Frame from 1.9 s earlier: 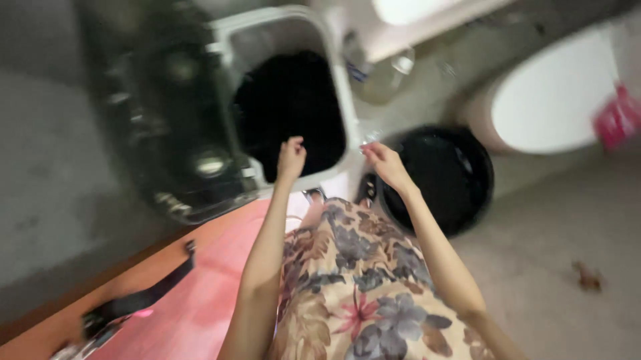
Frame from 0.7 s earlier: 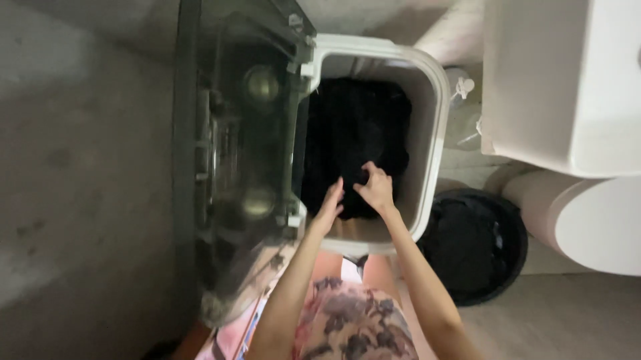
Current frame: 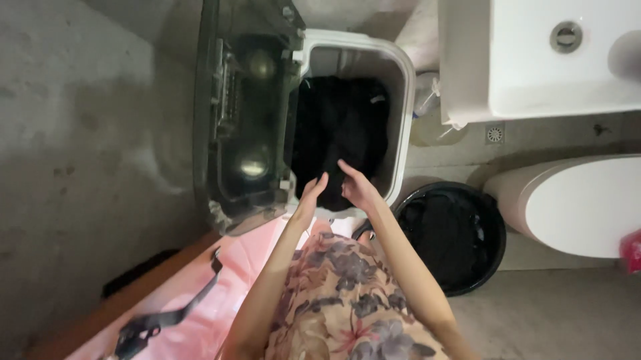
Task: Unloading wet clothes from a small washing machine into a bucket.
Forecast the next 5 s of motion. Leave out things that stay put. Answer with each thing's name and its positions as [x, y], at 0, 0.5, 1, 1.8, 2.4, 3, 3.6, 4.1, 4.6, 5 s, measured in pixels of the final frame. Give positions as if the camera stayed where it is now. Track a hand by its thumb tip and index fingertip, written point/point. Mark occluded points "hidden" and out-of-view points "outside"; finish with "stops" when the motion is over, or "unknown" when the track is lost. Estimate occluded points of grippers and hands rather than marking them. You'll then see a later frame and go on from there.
long black garment: [335, 180] [344, 187] [385, 190] [382, 167] [482, 213] [471, 296] hidden hidden hidden hidden
black garment: hidden hidden hidden hidden hidden hidden hidden [363, 157] [354, 183] [389, 179]
left hand: [323, 177]/[330, 176] [301, 165]/[287, 156] [363, 176]/[388, 176] [290, 96]/[296, 108] [423, 144]/[437, 119] [461, 263]/[469, 249] [340, 161]/[338, 157] [358, 182]/[353, 170] [361, 191]/[353, 172] [378, 173]/[385, 173]
right hand: [348, 165]/[347, 173] [385, 182]/[382, 182] [436, 165]/[457, 145] [474, 197]/[475, 194] [578, 288]/[592, 293] [512, 355]/[525, 359] [378, 162]/[383, 155] [359, 157]/[375, 155] [359, 198]/[358, 192] [396, 201]/[418, 177]

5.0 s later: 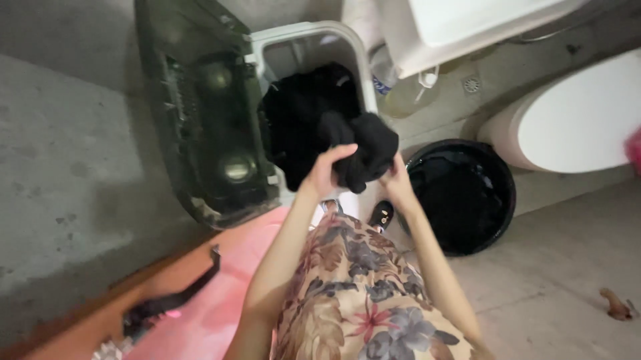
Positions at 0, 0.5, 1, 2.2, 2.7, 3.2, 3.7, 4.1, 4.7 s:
black garment: [361, 150] [393, 141] [502, 199] hidden hidden hidden hidden hidden hidden
black garment: hidden hidden hidden hidden [315, 140] [318, 152] [372, 163] [401, 155] [545, 209]
left hand: [346, 147]/[354, 146] [330, 112]/[334, 78] [444, 178]/[463, 173] [315, 160]/[312, 152] [307, 161]/[301, 157] [282, 150]/[283, 150] [326, 132]/[325, 130] [285, 108]/[288, 114] [494, 149]/[493, 145]
right hand: [375, 170]/[388, 140] [470, 149]/[465, 139] [516, 249]/[543, 244] [317, 141]/[324, 105] [308, 151]/[317, 130] [343, 156]/[349, 149] [410, 150]/[416, 144] [515, 163]/[519, 162] [612, 276]/[609, 279]

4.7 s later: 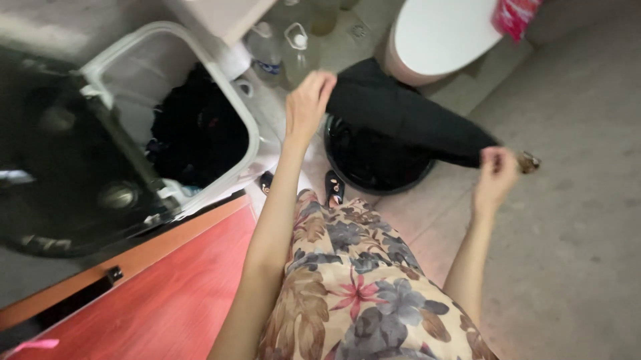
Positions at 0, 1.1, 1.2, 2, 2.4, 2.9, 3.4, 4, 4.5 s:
black garment: hidden hidden hidden [207, 162] [204, 160] [200, 148] [377, 123] hidden hidden
left hand: [330, 80]/[330, 76] [224, 168]/[216, 163] [229, 169]/[219, 164] [208, 167]/[229, 169] [192, 168]/[210, 156] [164, 188]/[149, 173] [310, 119]/[289, 110] [274, 145]/[274, 140] [245, 172]/[239, 167]
right hand: [489, 149]/[489, 153] [248, 139]/[240, 132] [246, 141]/[238, 131] [211, 170]/[217, 166] [243, 186]/[244, 186] [249, 122]/[235, 111] [459, 113]/[463, 100] [385, 152]/[382, 148] [264, 158]/[261, 150]

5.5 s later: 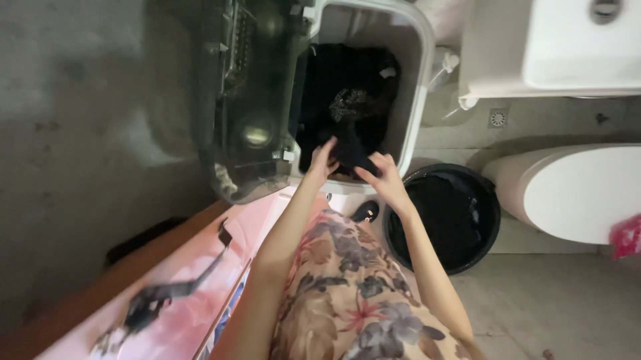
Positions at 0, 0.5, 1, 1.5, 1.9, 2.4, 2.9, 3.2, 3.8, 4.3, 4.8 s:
black garment with red print: [352, 148] [391, 137] [471, 194] [446, 213] [446, 213] [446, 213] hidden hidden hidden hidden hidden
black garment: hidden hidden hidden hidden hidden hidden [317, 143] [335, 128] [405, 126] [439, 125] [548, 240]
left hand: [330, 139]/[332, 143] [364, 103]/[346, 96] [540, 141]/[580, 115] [450, 175]/[460, 165] [352, 151]/[355, 145] [332, 166]/[331, 160] [335, 170]/[330, 164] [335, 159]/[331, 148] [374, 112]/[368, 104] [409, 67]/[400, 53] [546, 211]/[532, 190]
right hand: [357, 171]/[363, 168] [466, 177]/[487, 165] [629, 306]/[614, 299] [488, 287]/[482, 279] [436, 168]/[430, 164] [335, 152]/[337, 139] [306, 147]/[312, 138] [351, 125]/[349, 124] [454, 139]/[457, 154] [532, 157]/[522, 171] [581, 312]/[564, 318]

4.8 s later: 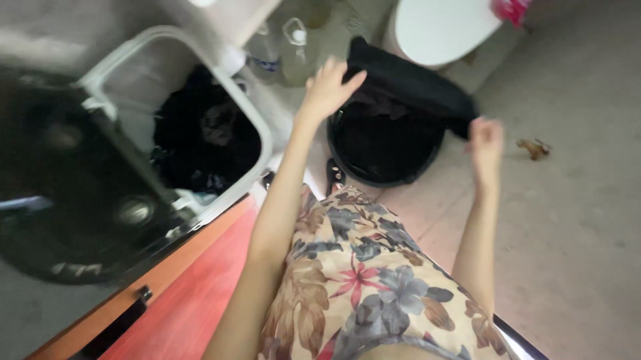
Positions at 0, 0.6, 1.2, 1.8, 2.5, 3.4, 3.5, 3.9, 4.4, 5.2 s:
navy garment with white lace trim: hidden hidden hidden [266, 162] [240, 158] [327, 110] [357, 116] [378, 145] [371, 129] [371, 129]
left hand: [363, 78]/[347, 70] [227, 141]/[230, 139] [238, 168]/[239, 167] [223, 165]/[228, 179] [163, 169]/[171, 164] [302, 144]/[293, 121] [313, 136]/[309, 113] [352, 136]/[357, 131] [231, 139]/[220, 131] [226, 171]/[217, 164]
right hand: [479, 118]/[476, 133] [330, 126]/[327, 130] [267, 162]/[250, 143] [234, 169]/[237, 157] [234, 156]/[247, 148] [324, 121]/[311, 69] [367, 118]/[376, 64] [413, 146]/[414, 138] [348, 145]/[349, 123] [238, 136]/[242, 136]

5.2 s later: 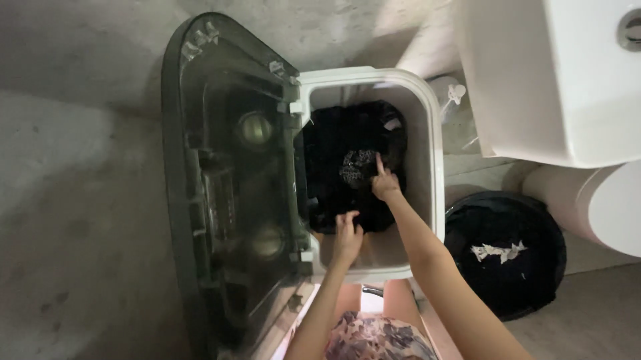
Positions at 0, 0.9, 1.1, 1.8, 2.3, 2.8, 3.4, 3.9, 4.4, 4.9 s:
black and leopard-print garment: [361, 167] [367, 221] [400, 231] [496, 249] [496, 249] [496, 249] [496, 249] [496, 249] [496, 249] hidden
black and white checked garment: hidden [374, 142] [374, 142] [374, 142] [374, 142] [374, 142] [373, 146] [413, 197] [544, 262] [496, 232]
left hand: [359, 225]/[355, 212] [343, 235]/[348, 218] [374, 241]/[382, 226] [492, 305]/[515, 290] [374, 210]/[379, 200] [369, 179]/[353, 158] [350, 176]/[348, 176] [365, 181]/[370, 176] [570, 271]/[583, 236] [458, 259]/[461, 246]
right hand: [376, 182]/[377, 183] [413, 323]/[423, 274] outside/[494, 334] outside [474, 259]/[459, 247] [375, 159]/[384, 143] [365, 167]/[366, 163] [514, 223]/[501, 232] outside [530, 339]/[521, 332]

